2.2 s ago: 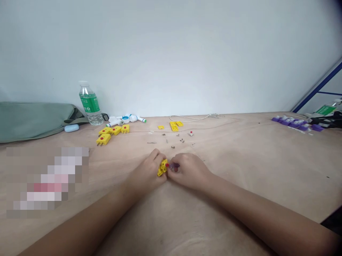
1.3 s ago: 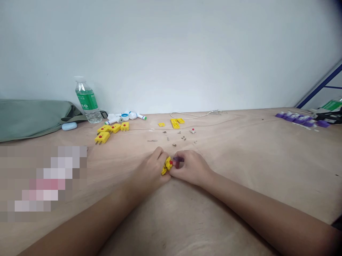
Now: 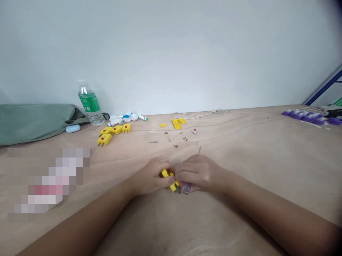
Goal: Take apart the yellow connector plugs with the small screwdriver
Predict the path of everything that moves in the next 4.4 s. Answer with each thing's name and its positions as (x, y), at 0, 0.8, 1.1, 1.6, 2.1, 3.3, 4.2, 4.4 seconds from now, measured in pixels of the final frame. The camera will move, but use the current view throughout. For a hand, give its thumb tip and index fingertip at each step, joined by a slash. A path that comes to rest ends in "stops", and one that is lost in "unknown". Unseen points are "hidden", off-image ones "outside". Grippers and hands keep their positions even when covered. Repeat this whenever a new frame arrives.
small purple screwdriver: (189, 181) (187, 167) (187, 172) (207, 140) (182, 162) (167, 116) (181, 157) (185, 161)
yellow plug base shell: (167, 176) (165, 170) (165, 171) (165, 164) (164, 168) (167, 168) stops
yellow plug cover: (174, 184) (171, 175) (171, 175) (171, 164) (170, 166) (163, 123) stops
left hand: (175, 178)/(174, 179) (174, 172)/(170, 170) (175, 174)/(170, 172) (171, 168)/(172, 160) (164, 172)/(168, 158) (163, 176)/(167, 166) (166, 174)/(169, 163) (165, 176)/(170, 164)
right hand: (178, 187)/(178, 182) (179, 174)/(179, 171) (182, 176)/(181, 174) (202, 143)/(203, 141) (173, 172)/(170, 157) (165, 119)/(167, 118) (179, 161)/(172, 161) (184, 167)/(175, 168)

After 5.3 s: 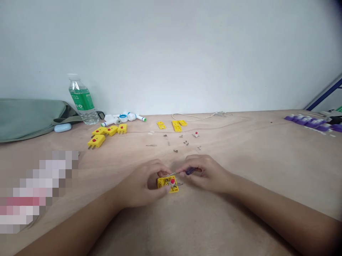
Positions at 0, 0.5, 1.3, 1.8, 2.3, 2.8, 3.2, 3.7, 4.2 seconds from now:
small purple screwdriver: (192, 171) (194, 161) (193, 136) (207, 158) (188, 184) (186, 183) (191, 180) (192, 156) (177, 139)
thin metal plug pin: (170, 174) (162, 163) (153, 149) stops
thin metal plug pin: (180, 185) (180, 184) (180, 187) (180, 187) (180, 185) (179, 181) (178, 179) (176, 151) (167, 141)
left hand: (167, 187)/(173, 178) (163, 181)/(174, 182) (164, 176)/(168, 177) (173, 153)/(175, 153) (164, 201)/(177, 180) (168, 191)/(173, 186) (168, 192)/(173, 184) (164, 193)/(169, 190) (162, 193)/(165, 186)
right hand: (187, 174)/(177, 175) (186, 161)/(182, 159) (182, 138)/(179, 137) (203, 160)/(196, 158) (184, 195)/(177, 186) (183, 183)/(175, 183) (188, 181)/(178, 179) (183, 153)/(178, 151) (174, 145)/(168, 144)

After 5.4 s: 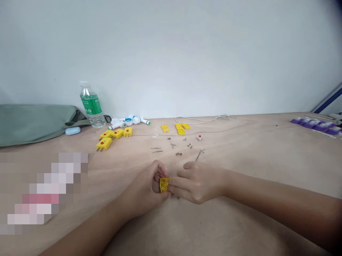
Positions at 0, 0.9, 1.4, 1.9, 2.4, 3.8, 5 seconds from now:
small purple screwdriver: (188, 176) (181, 188) (177, 186) (190, 145) (189, 150) (178, 178) (180, 179)
right hand: (175, 189)/(177, 188) (176, 181)/(173, 184) (173, 179)/(170, 183) (188, 148)/(184, 149) (185, 153)/(181, 154) (176, 176)/(176, 176) (177, 178)/(176, 179)

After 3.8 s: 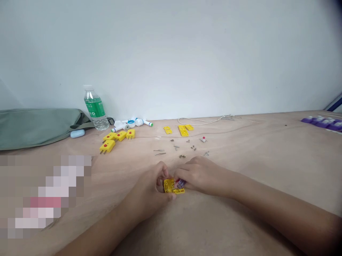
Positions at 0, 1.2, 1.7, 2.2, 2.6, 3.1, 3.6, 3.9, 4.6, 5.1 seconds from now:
small purple screwdriver: (182, 182) (184, 183) (182, 184) (183, 188) (184, 194) (186, 200) (192, 209) (193, 193) (219, 138) (192, 166)
yellow plug base shell: (174, 186) (172, 186) (172, 187) (176, 192) (172, 193) (173, 192) (178, 196) (179, 198) (180, 196) (174, 177)
white switch with red button: hidden (178, 183) (177, 183) (178, 190) (178, 197) (178, 200) (181, 200) (186, 191) (213, 140) (210, 140)
left hand: (173, 195)/(167, 181) (172, 196)/(170, 180) (171, 195)/(174, 176) (169, 208)/(178, 183) (175, 204)/(180, 189) (175, 204)/(179, 193) (177, 207)/(188, 192) (177, 210)/(185, 192) (176, 209)/(184, 187) (170, 187)/(173, 168)
right hand: (179, 180)/(179, 180) (181, 182)/(180, 182) (180, 179)/(175, 180) (177, 194)/(178, 189) (176, 205)/(178, 194) (181, 200)/(182, 199) (186, 203)/(189, 205) (187, 196)/(187, 194) (212, 141)/(216, 141) (179, 176)/(179, 166)

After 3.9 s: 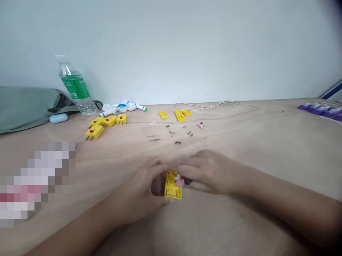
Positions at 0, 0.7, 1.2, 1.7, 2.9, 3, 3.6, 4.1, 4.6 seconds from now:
small purple screwdriver: (188, 181) (217, 124) (188, 152) (208, 101) (196, 106) (197, 111) (192, 109) hidden hidden
yellow plug base shell: (173, 186) (174, 183) (168, 165) (195, 109) (192, 117) (191, 116) (187, 116) (182, 118) (183, 118)
white switch with red button: (180, 178) (210, 126) stops
left hand: (170, 197)/(179, 179) (170, 195)/(178, 173) (163, 174)/(167, 154) (155, 168)/(158, 145) (152, 167)/(156, 154) stops
right hand: (182, 184)/(182, 181) (209, 127)/(213, 127) (173, 163)/(174, 153) (196, 106)/(197, 109) (190, 116)/(192, 112) (191, 120)/(194, 114) (189, 118)/(187, 112) (182, 117)/(183, 115) (179, 115)/(179, 113)

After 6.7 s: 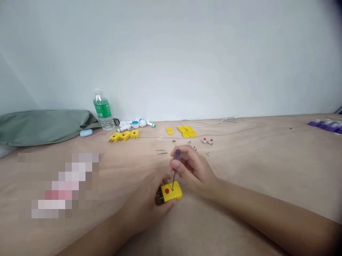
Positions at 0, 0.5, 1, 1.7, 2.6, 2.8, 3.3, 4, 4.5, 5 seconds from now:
small purple screwdriver: (176, 164) (175, 170) (175, 170) (174, 171) (178, 169) (179, 162) (176, 165) (177, 166) (178, 165) (181, 168)
right hand: (175, 161)/(174, 157) (172, 172)/(175, 159) (172, 162)/(170, 165) (174, 166)/(174, 162) (169, 177)/(182, 161) (173, 163)/(185, 161) (176, 164)/(169, 160) (177, 168)/(166, 167) (175, 169)/(176, 168) (173, 177)/(180, 165)

